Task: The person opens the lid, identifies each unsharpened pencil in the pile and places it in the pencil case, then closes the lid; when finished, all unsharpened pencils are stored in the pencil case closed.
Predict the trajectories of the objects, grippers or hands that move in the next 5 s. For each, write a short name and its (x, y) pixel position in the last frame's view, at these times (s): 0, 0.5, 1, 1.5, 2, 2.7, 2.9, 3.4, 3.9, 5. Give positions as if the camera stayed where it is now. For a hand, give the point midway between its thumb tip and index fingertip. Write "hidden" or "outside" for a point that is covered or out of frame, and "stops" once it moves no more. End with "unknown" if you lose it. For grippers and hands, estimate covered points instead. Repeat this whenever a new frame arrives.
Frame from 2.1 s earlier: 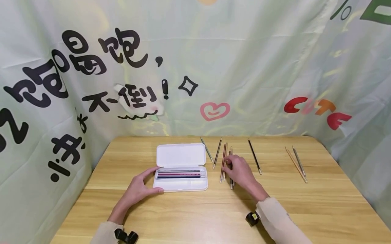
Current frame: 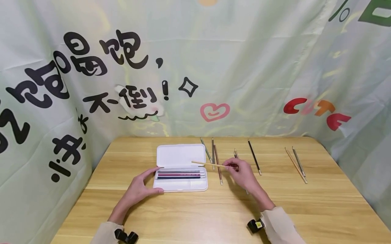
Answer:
yellow unsharpened pencil: (214, 165) (198, 168) (188, 170) (181, 172) stops
red unsharpened pencil: (218, 165) (218, 165) (218, 165) (218, 165) (218, 165) (218, 165) (218, 165) (222, 163) (224, 163) (210, 159)
right hand: (228, 167) (212, 167) (201, 170) (194, 171) (196, 171) (220, 162) (222, 164) (227, 168) (231, 168) (224, 163)

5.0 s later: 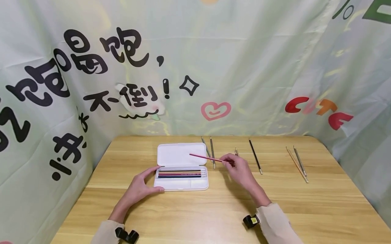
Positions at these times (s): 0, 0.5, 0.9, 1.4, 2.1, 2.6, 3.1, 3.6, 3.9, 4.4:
white plastic pencil case: (181, 167) (181, 167) (181, 167) (181, 167) (181, 167) (181, 167) (181, 167) (181, 172) (181, 177) (180, 178)
red unsharpened pencil: (211, 159) (197, 163) (182, 169) (180, 173) (182, 173) (182, 173) (182, 173) (182, 173) hidden hidden
right hand: (225, 162) (212, 165) (198, 170) (193, 173) (201, 163) (212, 148) (210, 147) (210, 157) (209, 168) (207, 175)

